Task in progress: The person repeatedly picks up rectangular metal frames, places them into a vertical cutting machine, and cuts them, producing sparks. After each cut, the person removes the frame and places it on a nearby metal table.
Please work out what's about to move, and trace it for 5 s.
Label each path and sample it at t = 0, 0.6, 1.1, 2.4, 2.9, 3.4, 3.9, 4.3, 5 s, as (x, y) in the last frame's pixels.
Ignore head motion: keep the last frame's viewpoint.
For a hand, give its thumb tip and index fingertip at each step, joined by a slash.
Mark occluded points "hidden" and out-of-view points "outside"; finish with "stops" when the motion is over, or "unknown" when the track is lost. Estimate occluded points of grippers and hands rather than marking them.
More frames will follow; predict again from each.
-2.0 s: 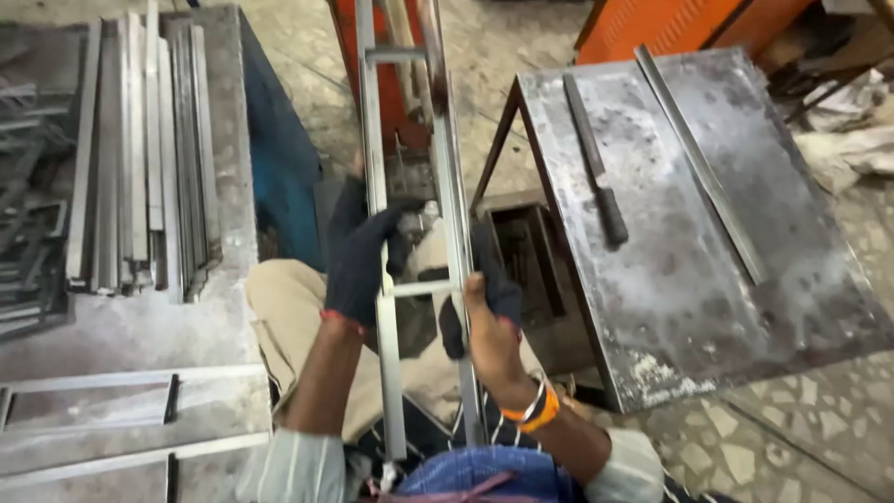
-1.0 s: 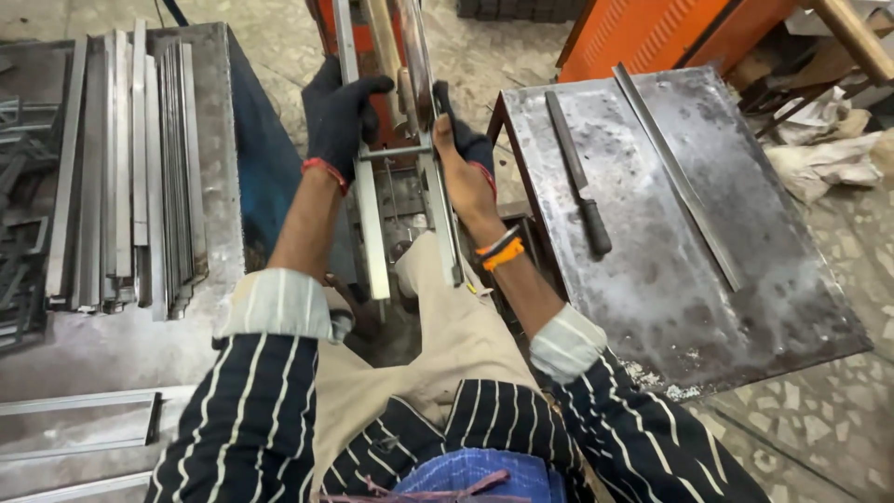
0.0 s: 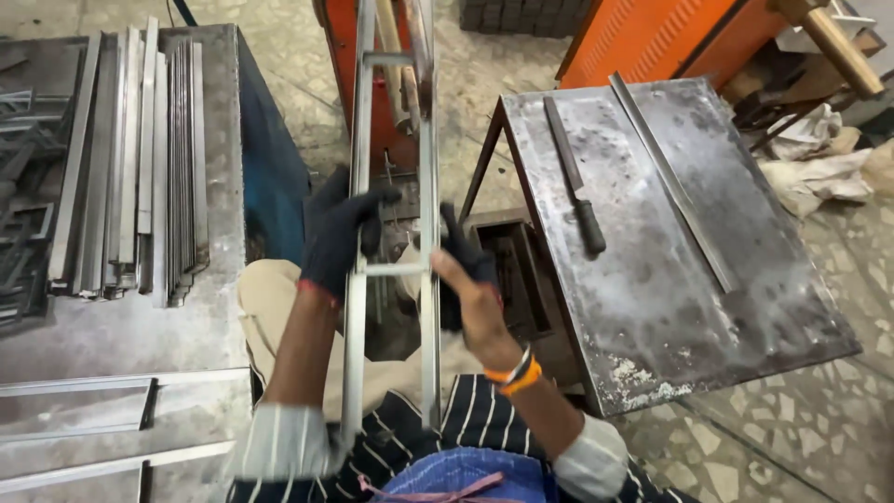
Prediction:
flat metal gauge plate with rod: hidden hidden hidden (230, 313) (245, 322) (264, 291) (295, 278) (295, 273) (302, 277)
ladder-shaped metal frame: (394, 165) (387, 231) (392, 229) (60, 296) outside outside stops
left hand: (373, 191)/(389, 188) (370, 260)/(376, 240) (347, 273)/(344, 259) (144, 295)/(115, 290) outside (87, 493)/(80, 502) (207, 259)/(187, 246) (228, 270)/(199, 269) (234, 298)/(206, 286)
right hand: (437, 259)/(433, 234) (443, 334)/(423, 324) (440, 340)/(423, 329) (267, 330)/(287, 344) (258, 337)/(257, 350) (278, 314)/(269, 325) (305, 300)/(296, 311) (306, 296)/(298, 308) (313, 300)/(304, 305)

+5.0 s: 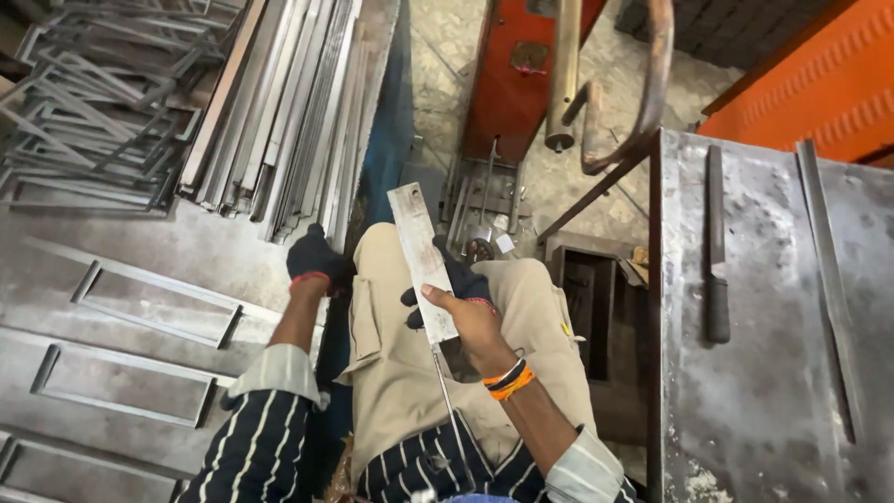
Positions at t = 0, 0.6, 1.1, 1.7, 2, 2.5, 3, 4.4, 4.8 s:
flat metal gauge plate with rod: (422, 263) (440, 248) (475, 153) (478, 154) (419, 227) (318, 258) (339, 267) (409, 237) (451, 225)
rectangular metal frame with long rail: hidden hidden hidden (130, 330) (130, 330) (130, 330) (119, 328) (361, 211) (408, 218)
long metal angle strip: hidden (370, 112) (454, 180) (464, 220) (409, 260) (326, 279) (345, 292) (405, 238) (443, 237)
left hand: (337, 250)/(317, 231) (403, 208)/(406, 215) (446, 264)/(455, 277) (426, 250)/(434, 244) (399, 205)/(409, 196) (285, 226)/(322, 238) (198, 308)/(198, 281) (312, 146)/(282, 107) (363, 147)/(348, 107)
right hand: (427, 291)/(414, 290) (446, 277)/(446, 256) (466, 213)/(469, 193) (476, 213)/(474, 193) (419, 263)/(424, 251) (376, 293)/(357, 317) (394, 296)/(372, 281) (443, 284)/(427, 311) (479, 287)/(472, 277)

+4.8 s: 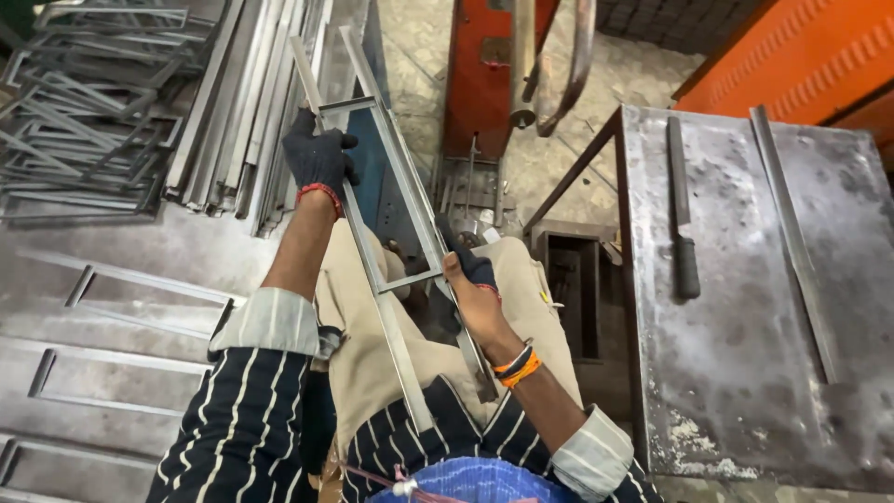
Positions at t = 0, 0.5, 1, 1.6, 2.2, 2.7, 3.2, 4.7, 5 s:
flat metal gauge plate with rod: (422, 203) (547, 254) (572, 197) (566, 206) (565, 165) hidden hidden (385, 213) (324, 319)
rectangular metal frame with long rail: (377, 193) (509, 201) (547, 152) (549, 155) (550, 101) (559, 46) (556, 59) (341, 219) (151, 289)
long metal angle strip: (415, 214) (539, 233) (572, 196) (572, 205) (574, 158) (578, 110) (574, 124) (381, 234) (206, 274)
left hand: (337, 135)/(321, 99) (476, 106)/(458, 59) (522, 67)/(510, 21) (523, 70)/(521, 50) (518, 149)/(510, 103) (537, 73)/(532, 42) (533, 91)/(526, 52) (351, 244)/(348, 236) (192, 300)/(177, 303)
right hand: (450, 257)/(446, 253) (556, 310)/(557, 268) (583, 257)/(555, 246) (576, 270)/(563, 249) (575, 207)/(559, 192) (585, 119)/(567, 133) (576, 152)/(569, 139) (400, 267)/(419, 272) (352, 328)/(369, 336)

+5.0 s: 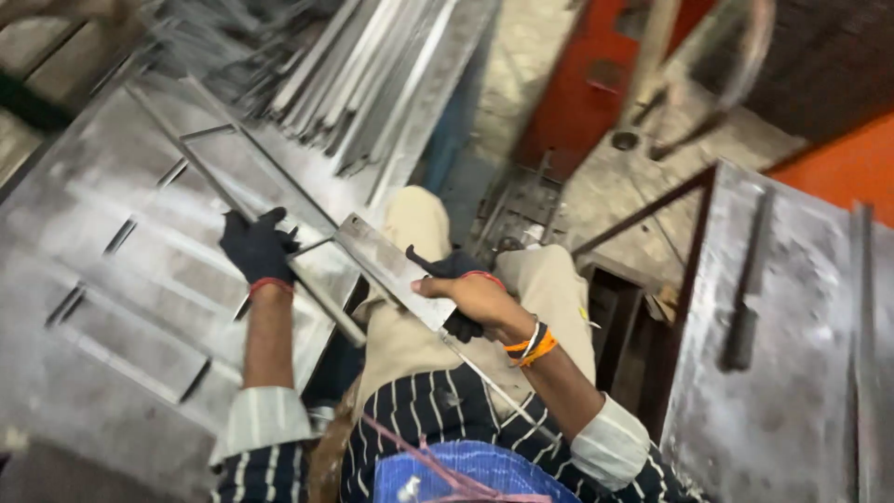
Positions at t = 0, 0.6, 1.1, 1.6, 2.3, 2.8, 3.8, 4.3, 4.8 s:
flat metal gauge plate with rod: (394, 270) (423, 210) (496, 224) (490, 222) (562, 101) (513, 153) (444, 218) (462, 206) (497, 198)
rectangular metal frame with long rail: (258, 189) (125, 337) (177, 311) (177, 311) (177, 311) (177, 311) (177, 311) (177, 311) hidden
rectangular metal frame with long rail: hidden hidden hidden hidden hidden (238, 219) (225, 225) (253, 131) (491, 131)
long metal angle strip: (300, 193) (140, 314) (212, 277) (212, 277) (212, 277) (212, 277) (212, 277) (212, 277) hidden
long metal angle strip: hidden hidden hidden (410, 181) (535, 142) (496, 193) (442, 250) (455, 231) (490, 210)
left hand: (276, 213)/(262, 212) (143, 318)/(121, 321) (383, 190)/(380, 186) (410, 201)/(413, 204) (512, 231)/(518, 214) (488, 143)/(498, 147) (275, 232)/(282, 223) (241, 108)/(238, 108) (423, 104)/(411, 66)
right hand: (417, 287)/(428, 300) (425, 247)/(410, 231) (490, 254)/(481, 247) (491, 245)/(481, 243) (540, 156)/(548, 132) (506, 210)/(506, 196) (488, 254)/(453, 257) (497, 254)/(462, 277) (511, 261)/(465, 272)

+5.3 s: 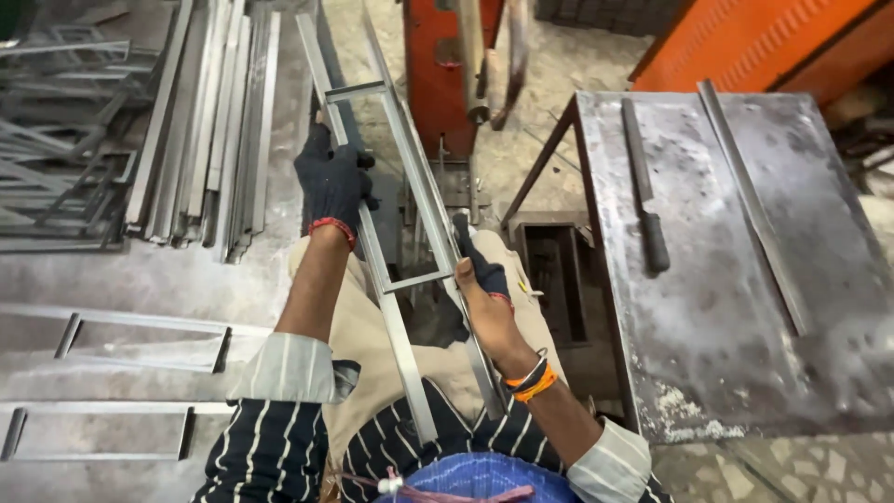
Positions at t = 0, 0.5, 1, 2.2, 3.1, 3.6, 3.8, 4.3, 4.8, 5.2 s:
flat metal gauge plate with rod: (436, 210) (516, 225) (513, 191) (512, 140) (502, 241) (410, 291) (375, 310) (293, 354) (266, 266) (376, 243)
rectangular metal frame with long rail: (386, 187) (511, 186) (517, 132) (496, 65) (508, 204) (498, 250) (449, 235) (131, 355) outside (4, 502)
long metal angle strip: (430, 217) (546, 234) (541, 186) (522, 130) (542, 244) (537, 298) (489, 280) (140, 352) (8, 485) outside
left hand: (350, 148)/(335, 110) (442, 125)/(435, 74) (450, 100)/(440, 46) (461, 93)/(461, 91) (447, 211)/(452, 195) (448, 236)/(452, 232) (419, 233)/(420, 225) (183, 350)/(170, 357) (79, 434)/(38, 458) (280, 242)/(269, 228)
right hand: (463, 261)/(450, 252) (528, 282)/(500, 300) (533, 255)/(507, 245) (528, 160)/(507, 171) (508, 309)/(498, 280) (507, 337)/(494, 311) (474, 289)/(484, 296) (314, 355)/(335, 344) (305, 302)/(289, 280) (389, 279)/(384, 276)

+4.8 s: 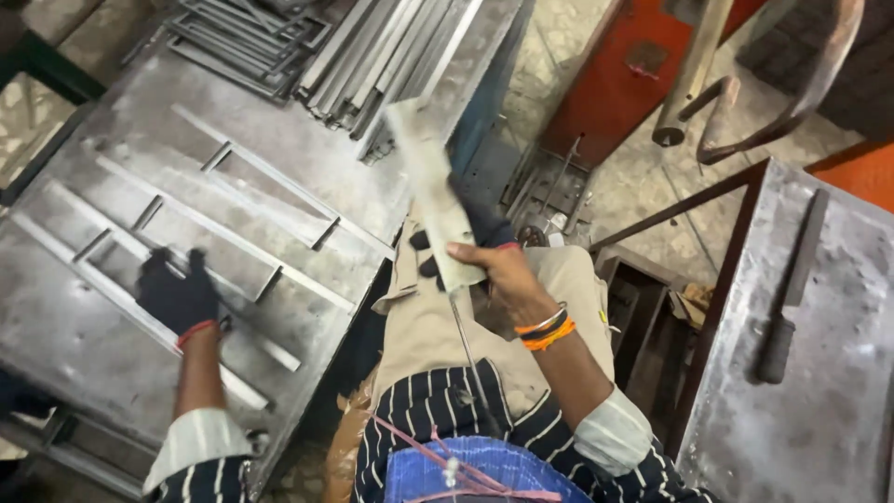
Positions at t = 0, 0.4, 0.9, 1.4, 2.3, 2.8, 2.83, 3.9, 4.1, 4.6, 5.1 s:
flat metal gauge plate with rod: (433, 196) (522, 221) (523, 237) (531, 235) (643, 100) (514, 173) (499, 168) (514, 190) (525, 185) (547, 207) (663, 268)
rectangular metal frame with long rail: (270, 196) (270, 196) (270, 196) (270, 196) (270, 196) (270, 196) (270, 196) (288, 182) (354, 125) (527, 154) (665, 207)
long metal angle strip: (175, 272) (204, 236) (204, 236) hidden hidden hidden hidden hidden hidden hidden hidden
long metal angle strip: hidden hidden hidden (455, 124) (604, 121) (495, 196) (481, 196) (503, 216) (511, 211) (539, 204) (655, 254)
left hand: (200, 250)/(165, 252) (421, 173)/(418, 156) (423, 199)/(411, 192) (445, 194)/(442, 188) (543, 279)/(543, 257) (483, 148)/(497, 150) (472, 147)/(489, 155) (307, 160)/(309, 150) (349, 91)/(346, 86) (500, 98)/(506, 52) (642, 131)/(662, 89)
right hand: (452, 246)/(442, 218) (519, 261)/(512, 255) (518, 273)/(513, 266) (522, 271)/(518, 248) (621, 153)/(626, 128) (517, 232)/(512, 213) (515, 238)/(503, 226) (546, 250)/(501, 277) (545, 255)/(507, 274) (554, 274)/(535, 266) (655, 332)/(622, 320)

